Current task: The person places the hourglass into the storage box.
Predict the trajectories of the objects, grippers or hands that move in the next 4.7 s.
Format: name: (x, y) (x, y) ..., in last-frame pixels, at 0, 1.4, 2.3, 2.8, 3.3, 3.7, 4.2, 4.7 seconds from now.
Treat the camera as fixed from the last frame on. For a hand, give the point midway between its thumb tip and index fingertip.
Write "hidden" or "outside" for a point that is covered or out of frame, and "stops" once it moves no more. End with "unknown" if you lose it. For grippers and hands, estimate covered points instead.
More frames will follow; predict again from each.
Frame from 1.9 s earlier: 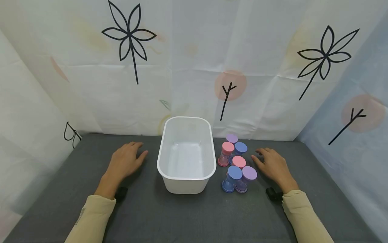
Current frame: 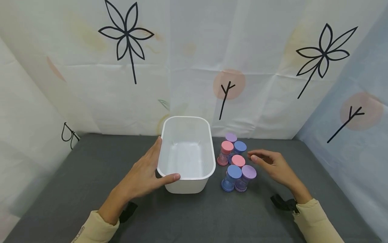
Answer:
purple hourglass: (245, 178) (245, 178) (253, 174) (257, 169) (257, 164) (245, 155) (222, 140) (200, 125)
right hand: (250, 158) (246, 175) (255, 171) (261, 165) (260, 159) (247, 151) (223, 133) (198, 118)

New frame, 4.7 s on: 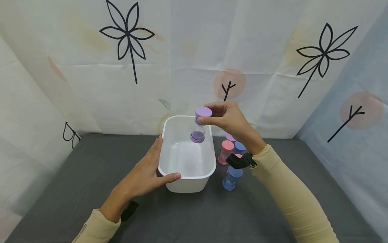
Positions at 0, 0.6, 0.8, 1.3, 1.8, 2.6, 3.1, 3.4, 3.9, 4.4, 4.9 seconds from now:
purple hourglass: (201, 125) (182, 124) (180, 126) (179, 130) (181, 134) (180, 138) stops
right hand: (198, 117) (178, 116) (175, 118) (174, 123) (175, 128) (175, 134) (174, 134) (173, 135) (173, 136) (174, 135) (174, 129)

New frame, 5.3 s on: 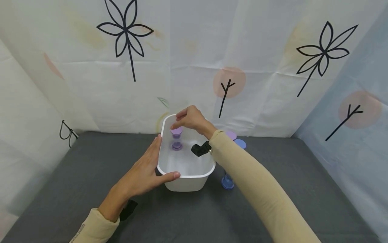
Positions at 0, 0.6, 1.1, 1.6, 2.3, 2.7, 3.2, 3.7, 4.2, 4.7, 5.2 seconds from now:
right hand: (172, 123) (180, 117) (205, 132) (225, 148) (242, 163) (243, 169) (238, 174) (235, 175) (234, 177) (230, 179) (227, 178)

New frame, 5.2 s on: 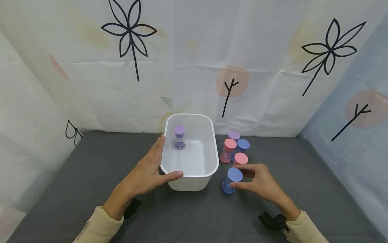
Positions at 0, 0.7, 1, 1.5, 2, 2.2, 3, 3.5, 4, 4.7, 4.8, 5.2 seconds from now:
blue hourglass: (232, 182) (239, 172) (240, 165) (232, 145) (205, 130) (194, 127) (177, 135) (179, 141) (181, 146) (180, 147) stops
right hand: (230, 178) (240, 167) (242, 160) (233, 138) (203, 122) (190, 119) (170, 127) (171, 136) (173, 140) (175, 142) stops

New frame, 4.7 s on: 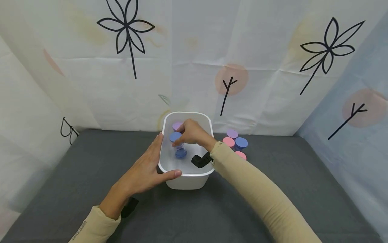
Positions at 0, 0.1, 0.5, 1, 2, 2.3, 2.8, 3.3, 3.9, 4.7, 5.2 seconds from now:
right hand: (173, 140) (173, 141) (172, 143) (172, 141) (176, 136) (177, 134) (192, 131) (215, 137) (237, 146) (237, 154) (236, 161)

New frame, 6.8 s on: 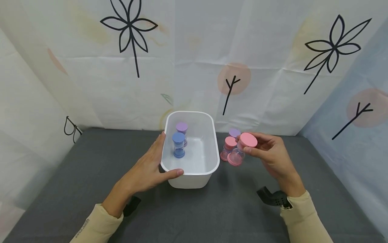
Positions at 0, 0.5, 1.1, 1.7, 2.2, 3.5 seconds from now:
pink hourglass: (242, 149) (223, 149) (185, 145) (181, 147) (181, 153) (178, 157)
right hand: (243, 143) (222, 141) (180, 136) (173, 140) (172, 149) (175, 155)

